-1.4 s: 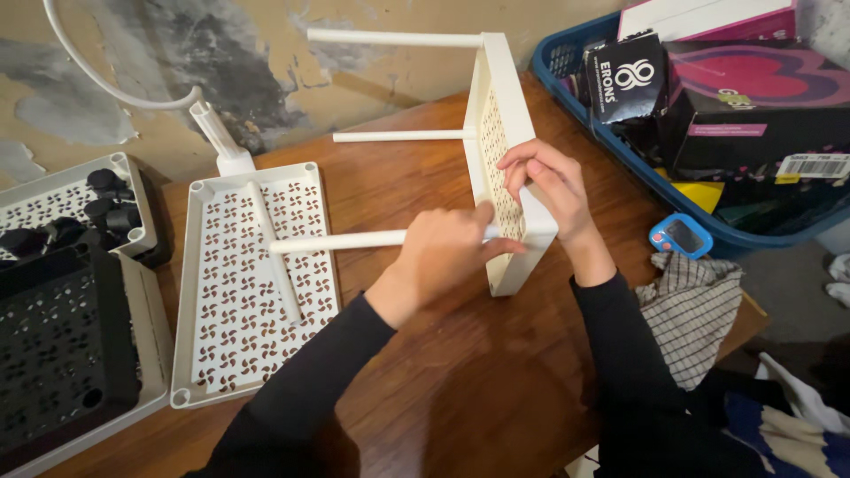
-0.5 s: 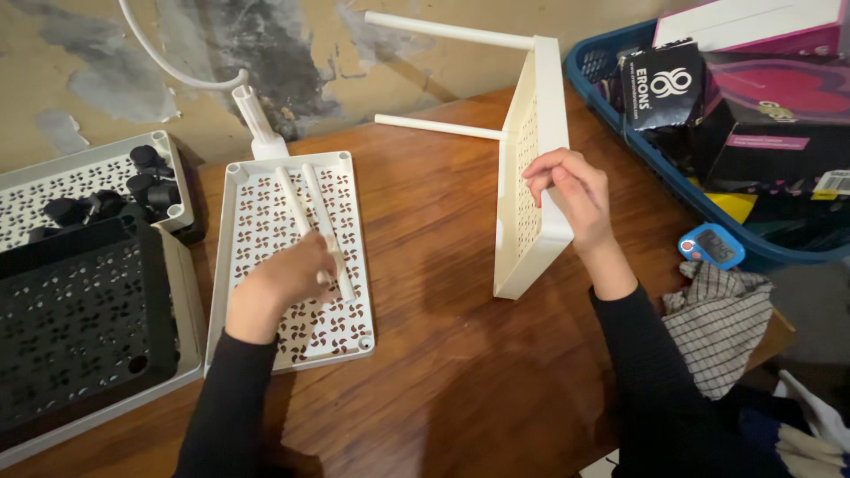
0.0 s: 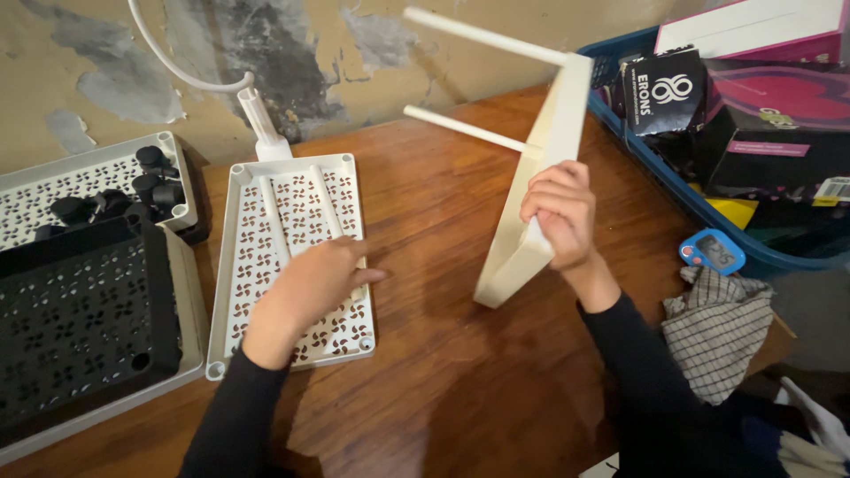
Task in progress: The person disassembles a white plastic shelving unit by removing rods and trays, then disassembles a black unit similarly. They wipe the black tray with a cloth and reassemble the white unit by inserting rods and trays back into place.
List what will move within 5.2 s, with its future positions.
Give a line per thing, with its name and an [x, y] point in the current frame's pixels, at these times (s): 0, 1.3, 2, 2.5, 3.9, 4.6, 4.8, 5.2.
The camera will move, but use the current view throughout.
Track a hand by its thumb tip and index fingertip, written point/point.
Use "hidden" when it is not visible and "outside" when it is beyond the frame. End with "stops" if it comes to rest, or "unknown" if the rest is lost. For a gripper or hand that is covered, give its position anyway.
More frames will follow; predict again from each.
white perforated tray: [538, 179] [436, 175] [424, 118] [414, 134] [457, 160] [488, 151] [486, 142] [486, 142]
white plastic rod: [485, 37] [645, 176] [597, 200] [601, 247] [568, 315] [557, 272] [538, 306] [311, 276]
white plastic rod: [467, 129] [574, 92] [600, 109] [559, 149] [542, 210] [551, 225] stops
left hand: [381, 277]/[360, 265] [345, 222]/[370, 198] [411, 233]/[396, 183] [473, 311]/[474, 274] [463, 293]/[425, 243] [467, 289]/[421, 243] [475, 341]/[470, 310] [330, 285]/[332, 244]
right hand: [535, 214]/[533, 219] [537, 250]/[548, 238] [490, 221]/[496, 224] [480, 269]/[484, 258] [462, 316]/[474, 303] [478, 349]/[499, 327] [439, 352]/[463, 326] [349, 284]/[334, 248]

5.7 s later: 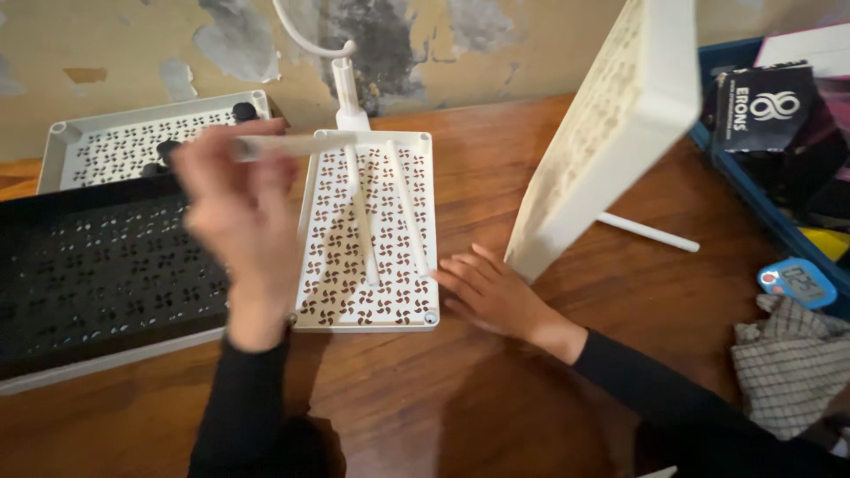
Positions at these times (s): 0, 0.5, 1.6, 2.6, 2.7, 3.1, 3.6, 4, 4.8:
white perforated tray: [604, 133] [604, 133] [654, 131] [610, 124] [617, 126] [619, 126] [663, 128] [694, 154] [703, 183]
white plastic rod: [299, 145] [400, 207] stops
white plastic rod: [641, 230] [641, 230] hidden [617, 241] [630, 268] [547, 310] [518, 280] [491, 244] [461, 244]
left hand: [271, 137]/[250, 126] [421, 252]/[421, 244] [541, 301]/[533, 280] [536, 232]/[508, 182] [543, 244]/[516, 195] [563, 320]/[551, 279] [526, 286]/[533, 262] [495, 260]/[503, 252] [514, 280]/[514, 272]
right hand: [447, 301]/[432, 269] [471, 318]/[451, 291] [599, 236]/[623, 217] [611, 242]/[617, 218] [610, 241]/[614, 217] [551, 270]/[609, 233] [613, 241]/[598, 218] [580, 263]/[578, 253] [559, 284]/[549, 276]

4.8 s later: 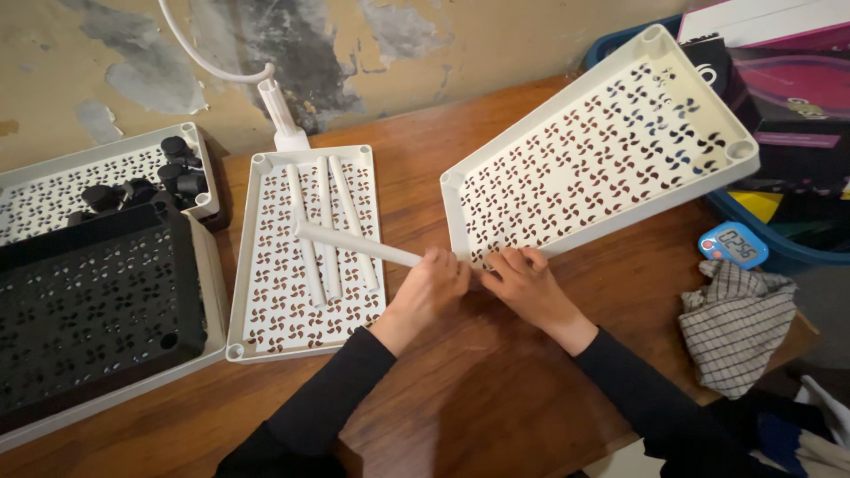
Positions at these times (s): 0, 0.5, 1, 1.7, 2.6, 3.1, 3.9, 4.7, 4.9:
white perforated tray: [591, 162] [593, 164] [614, 181] [554, 170] [314, 213] [291, 240] [321, 231] [284, 244] [285, 244]
white perforated tray: [311, 251] [311, 251] [311, 251] [311, 251] [311, 251] [311, 251] [311, 251] [311, 251] [297, 356]
white plastic rod: [385, 252] [371, 270] [327, 236] [289, 234] hidden hidden hidden hidden hidden
left hand: [451, 278]/[450, 270] [453, 287]/[447, 291] [426, 260]/[405, 256] [286, 300]/[300, 276] [347, 355]/[350, 338] [341, 351]/[338, 340] [352, 345]/[348, 322] [348, 348]/[355, 326] [355, 348]/[354, 330]
right hand: [492, 276]/[483, 270] [486, 284]/[482, 281] [485, 279]/[461, 260] [474, 288]/[441, 285] [398, 321]/[382, 341] [382, 325]/[363, 332] [385, 285]/[374, 292] [381, 279]/[371, 275] [376, 272]/[361, 265]

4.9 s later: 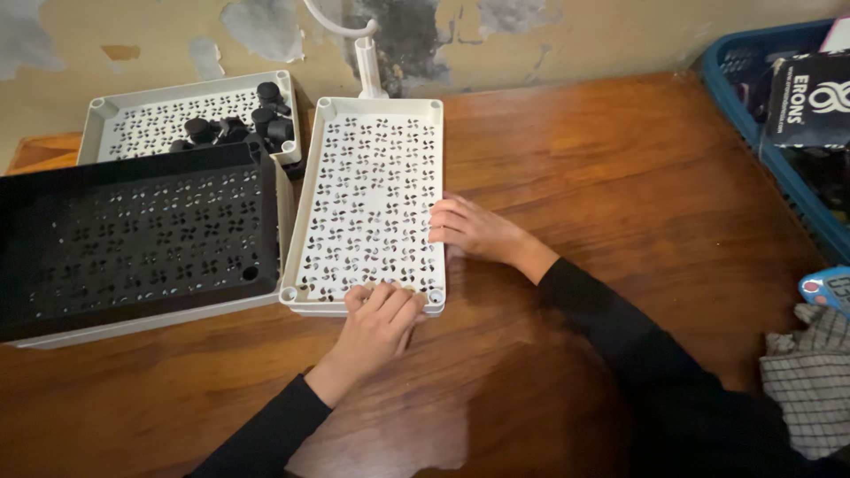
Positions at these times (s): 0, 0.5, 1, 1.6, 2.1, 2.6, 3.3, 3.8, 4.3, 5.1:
white perforated tray: [372, 202] [418, 198] [524, 126] [516, 99] stops
white perforated tray: [361, 312] [354, 283] [530, 185] [521, 157] stops
checkered cloth: [810, 381] [810, 381] [810, 381] [810, 381] [705, 284] [389, 283] [359, 332] [397, 400] [426, 312] [485, 338]
black perforated tray: [135, 239] [135, 239] [135, 239] [135, 239] [135, 239] [135, 239] [15, 261] [446, 246] [436, 338] [463, 336]
left hand: [420, 316]/[422, 298] [424, 318]/[420, 301] [418, 217]/[431, 177] [408, 217]/[413, 196] [411, 225]/[419, 214] [435, 321]/[443, 276] [382, 357]/[394, 320] [384, 454]/[391, 457] [449, 328]/[473, 302] [526, 367]/[542, 337]
right hand: [446, 246]/[434, 236] [465, 252]/[464, 245] [486, 195]/[493, 175] [603, 201]/[611, 162] [661, 339]/[682, 301] [454, 223]/[438, 213] [304, 216]/[300, 220] [593, 293]/[590, 291] [566, 318]/[557, 318] [545, 231]/[543, 202]

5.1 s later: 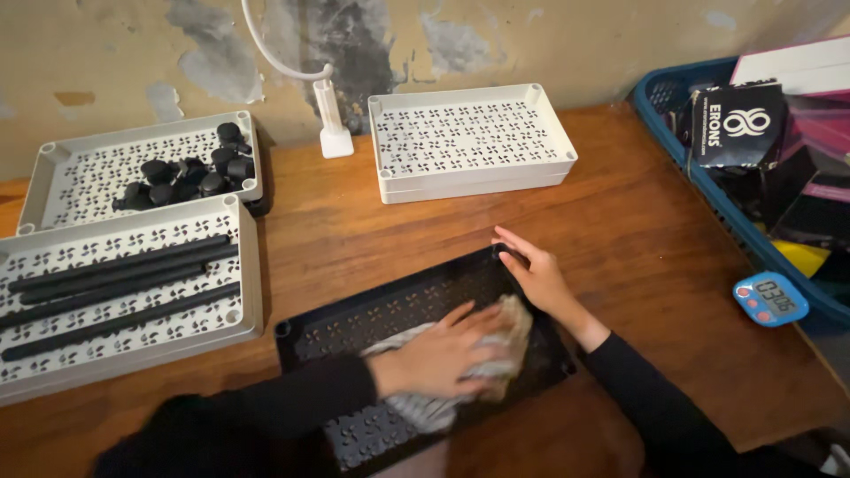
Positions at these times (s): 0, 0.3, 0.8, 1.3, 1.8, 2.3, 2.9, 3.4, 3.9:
checkered cloth: [452, 361] [371, 393] [478, 354] [478, 339] [470, 325] [456, 365] [433, 366] [465, 299] [447, 292]
black perforated tray: [425, 358] [426, 364] [431, 356] [431, 344] [432, 344] [429, 349] [424, 345] [428, 340] [428, 337]
left hand: [493, 388]/[506, 357] [388, 437]/[408, 399] [517, 376]/[538, 341] [522, 345]/[529, 321] [518, 328]/[517, 298] [487, 389]/[527, 344] [462, 402]/[510, 372] [504, 317]/[525, 291] [499, 298]/[512, 274]
right hand: [504, 255]/[501, 228] [504, 260]/[500, 236] [513, 261]/[506, 237] [522, 261]/[514, 236] [524, 258]/[515, 238] [522, 261]/[512, 239] [521, 262]/[519, 236] [530, 260]/[532, 229] [527, 257]/[522, 231]

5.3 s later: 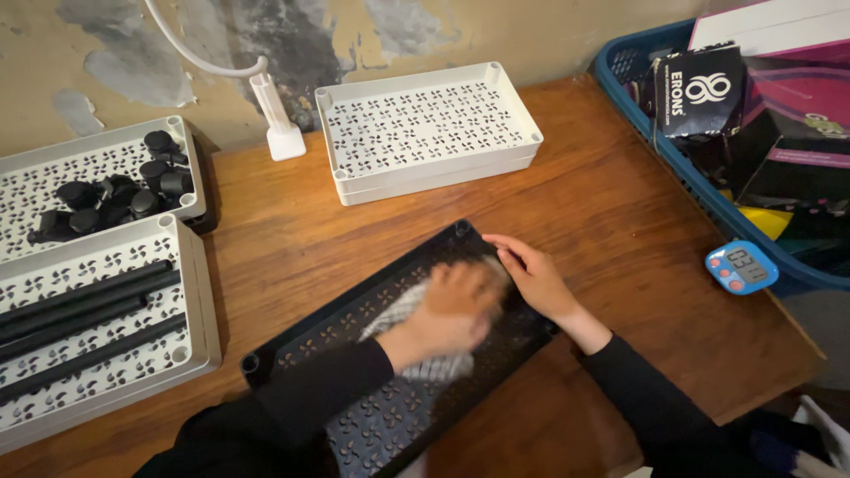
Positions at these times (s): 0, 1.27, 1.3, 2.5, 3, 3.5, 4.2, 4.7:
checkered cloth: [436, 323] [424, 300] [426, 300] [429, 298] [329, 365] [402, 318] [336, 378] [414, 326]
left hand: [485, 319]/[498, 290] [475, 276]/[479, 251] [476, 273]/[478, 249] [469, 277]/[457, 254] [372, 360]/[374, 310] [441, 322]/[448, 267] [345, 431]/[381, 345] [437, 350]/[476, 290]
right hand: [500, 251]/[488, 235] [498, 258]/[489, 229] [498, 259]/[489, 229] stops

